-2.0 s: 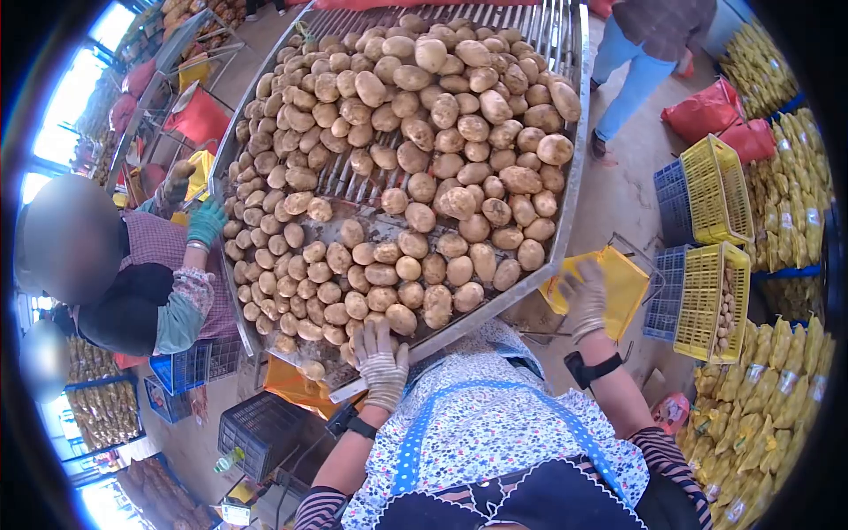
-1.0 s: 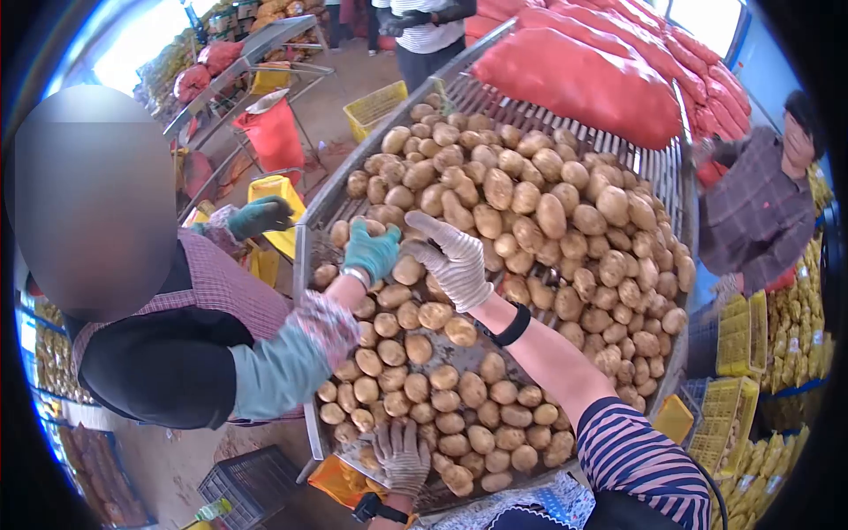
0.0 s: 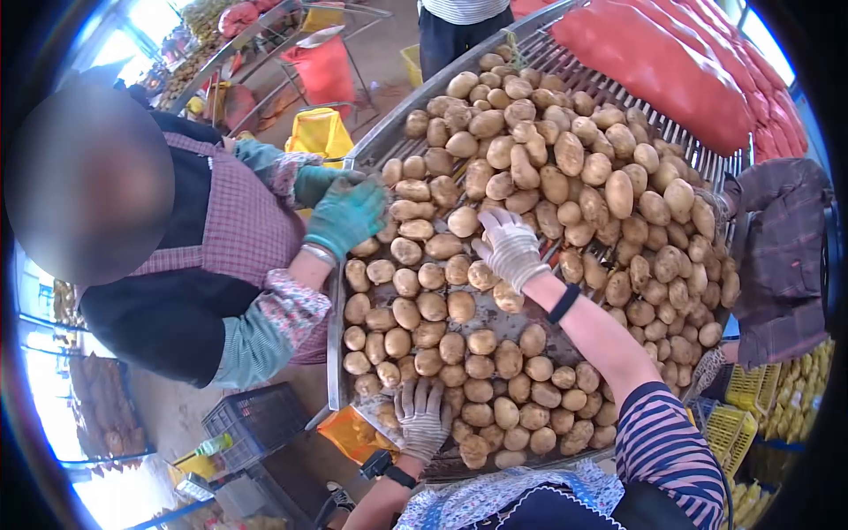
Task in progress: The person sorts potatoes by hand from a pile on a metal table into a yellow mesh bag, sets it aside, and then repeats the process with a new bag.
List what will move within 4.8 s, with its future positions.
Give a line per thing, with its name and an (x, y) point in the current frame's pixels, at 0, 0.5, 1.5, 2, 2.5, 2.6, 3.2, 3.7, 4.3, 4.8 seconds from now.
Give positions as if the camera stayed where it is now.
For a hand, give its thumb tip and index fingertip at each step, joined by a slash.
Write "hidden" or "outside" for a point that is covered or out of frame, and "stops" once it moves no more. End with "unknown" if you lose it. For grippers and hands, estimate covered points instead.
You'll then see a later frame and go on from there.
smooth pale potato: hidden hidden hidden (605, 200) (626, 208) (650, 241) (732, 446) (685, 453) hidden hidden
rounded tan potato: hidden hidden hidden hidden (566, 215) (597, 233) (707, 435) (688, 467) hidden hidden
left hand: (447, 406)/(438, 383) (444, 411)/(437, 389) (496, 438)/(483, 419) (530, 350)/(530, 321) (578, 264)/(570, 226) (581, 261)/(574, 224) (702, 439)/(707, 414) (632, 477)/(637, 459) (538, 393)/(533, 376) (558, 325)/(550, 288)
right hand: (478, 238)/(483, 218) (464, 264)/(448, 248) (684, 426)/(694, 415) (607, 251)/(615, 213) (604, 221)/(631, 191) (629, 250)/(650, 223) (737, 447)/(721, 420) (692, 463)/(678, 457) (590, 349)/(596, 326) (658, 403)/(662, 374)

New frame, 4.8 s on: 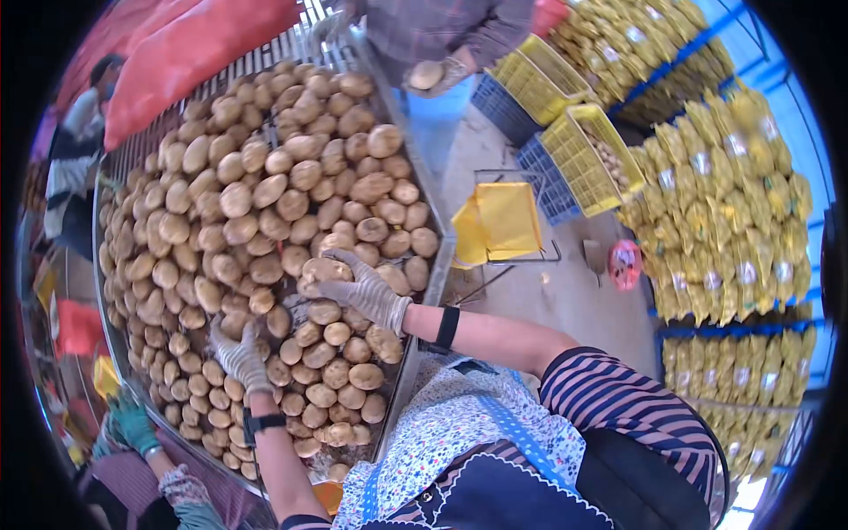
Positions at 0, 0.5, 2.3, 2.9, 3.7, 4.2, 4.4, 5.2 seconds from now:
yellowish oval potato: (545, 278) (545, 278) (545, 278) (565, 235) hidden hidden hidden hidden
left hand: (249, 323)/(217, 316) (490, 324)/(474, 293) (486, 256)/(479, 238) (525, 253)/(518, 241) (417, 430)/(410, 425) (376, 463)/(369, 457) (369, 451)/(361, 446) (351, 457)/(349, 449)
right hand: (319, 289)/(321, 254) (521, 223)/(507, 229) (530, 318)/(534, 316) (568, 240)/(575, 218) (439, 311)/(426, 295) (384, 307)/(375, 295) (383, 302)/(377, 293) (378, 293)/(374, 288)

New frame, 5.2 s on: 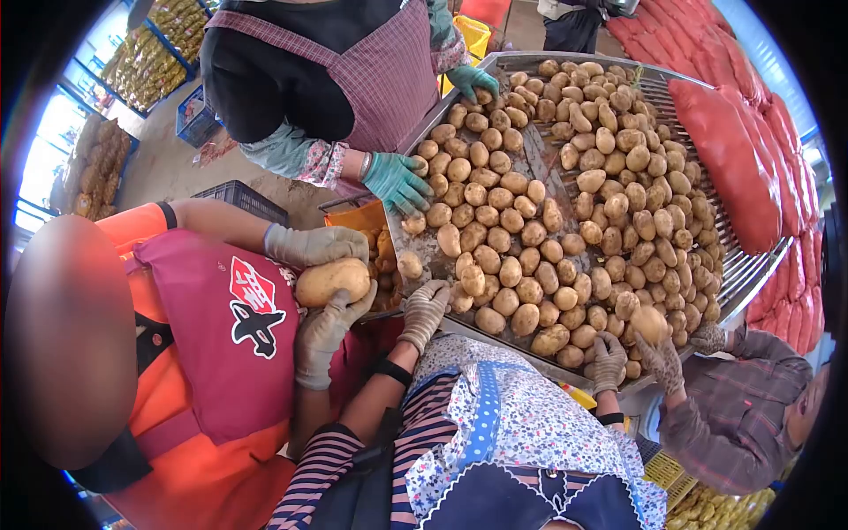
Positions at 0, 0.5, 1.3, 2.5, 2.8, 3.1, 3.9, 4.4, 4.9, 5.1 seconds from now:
large oval potato: (333, 282) (333, 282) (333, 282) (304, 270) (309, 265) (335, 225) (338, 245) (360, 241) (402, 200) (457, 148)
left hand: (448, 288)/(451, 287) (441, 283)/(445, 282) (439, 281)/(444, 281) (356, 307)/(353, 283) (327, 288)/(347, 274) (331, 294)/(343, 267) (315, 293)/(330, 276) (337, 254)/(364, 249) (383, 228)/(397, 213) (413, 215)/(409, 179)
right hand: (598, 339)/(599, 335) (597, 338)/(598, 334) (526, 290)/(528, 282) (328, 313)/(349, 265) (328, 305)/(345, 257) (359, 225)/(360, 252) (389, 268)/(387, 255) (477, 266)/(474, 266) (443, 245)/(434, 252) (442, 226)/(468, 172)

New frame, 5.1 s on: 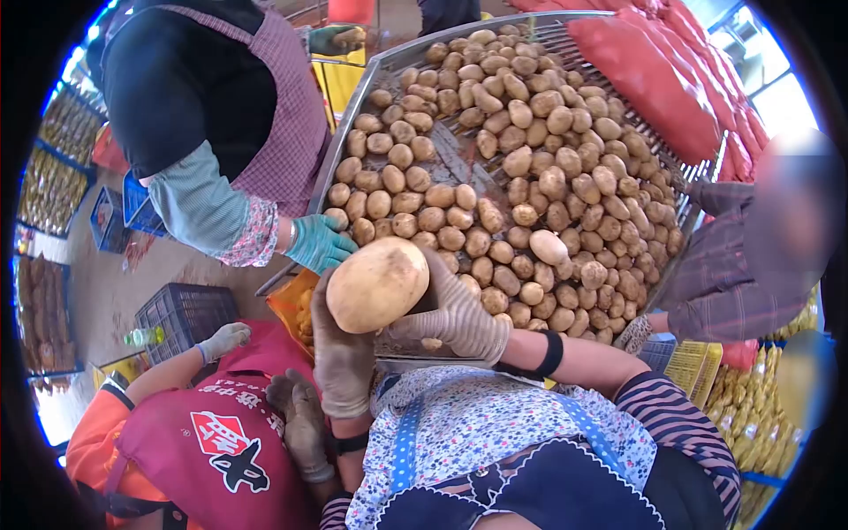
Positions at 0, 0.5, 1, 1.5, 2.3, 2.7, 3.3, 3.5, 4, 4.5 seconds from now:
large oval potato: (378, 284) (395, 300) (400, 300) (410, 307) (472, 327) (516, 342) (562, 322) (547, 316) (522, 320) (497, 302)
left hand: (356, 331)/(333, 269) (412, 351)/(369, 276) (414, 343)/(365, 277) (451, 365)/(389, 289) (526, 329)/(561, 336) (583, 365)/(584, 334) (574, 336)/(579, 317) (560, 329)/(554, 309) (526, 306)/(533, 292) (475, 303)/(522, 286)
right hand: (392, 331)/(393, 240) (452, 355)/(429, 252) (441, 286)/(436, 248) (470, 292)/(448, 261) (612, 384)/(599, 362) (641, 410)/(645, 366) (614, 382)/(621, 320) (590, 374)/(595, 310) (554, 370)/(564, 302) (574, 341)/(570, 323)

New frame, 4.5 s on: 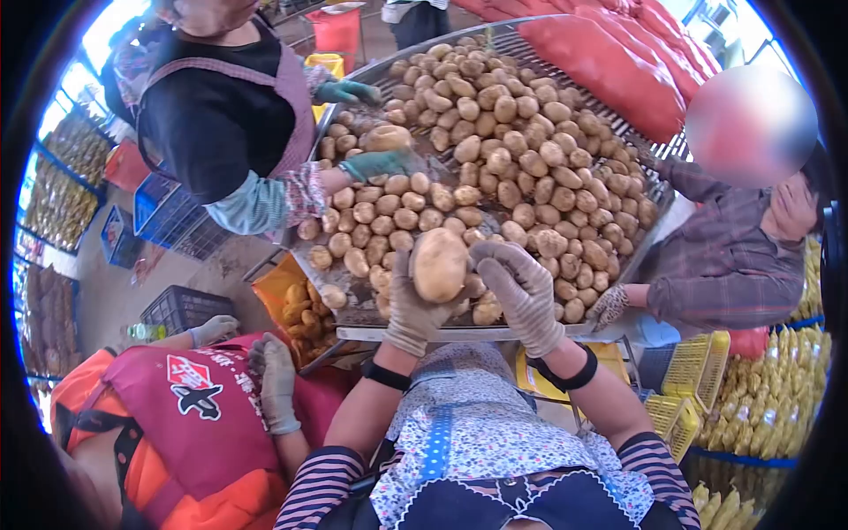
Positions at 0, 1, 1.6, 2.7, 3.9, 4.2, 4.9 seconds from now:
large oval potato: (440, 265) (458, 276) (463, 283) (462, 286) (455, 257) (456, 263) (470, 278)
left hand: (394, 247)/(445, 236) (427, 257)/(458, 242) (439, 288)/(460, 247) (434, 258)/(463, 252) (437, 223)/(462, 219) (437, 229)/(465, 229) (447, 243)/(484, 250)
right hand: (483, 270)/(478, 253) (458, 248)/(465, 219) (463, 274)/(468, 228) (474, 271)/(471, 243) (463, 250)/(461, 216) (468, 253)/(462, 221) (496, 230)/(499, 220)

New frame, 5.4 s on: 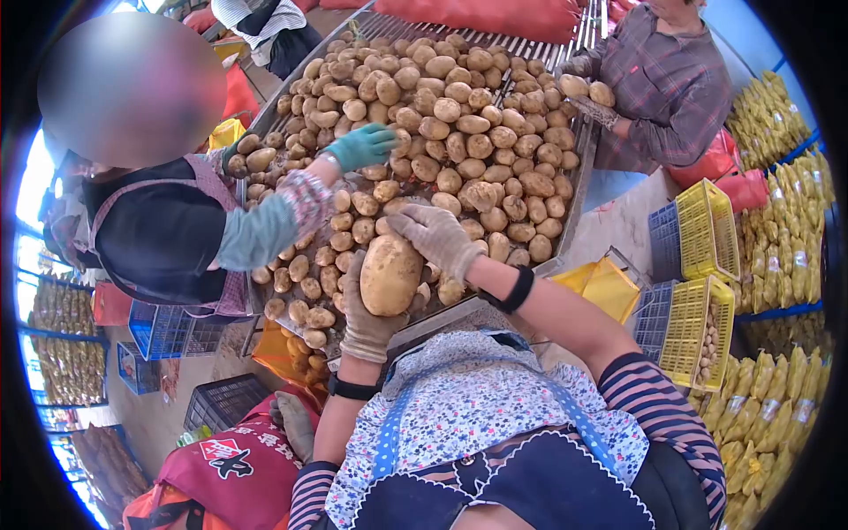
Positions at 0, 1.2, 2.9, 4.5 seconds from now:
large oval potato: (391, 274) (373, 282) (341, 236) (654, 296)
left hand: (363, 266)/(392, 241) (341, 266)/(372, 248) (309, 217)/(329, 208) (449, 312)/(460, 310)
right hand: (386, 230)/(391, 225) (398, 226)/(387, 224) (354, 221)/(358, 204) (648, 289)/(634, 268)

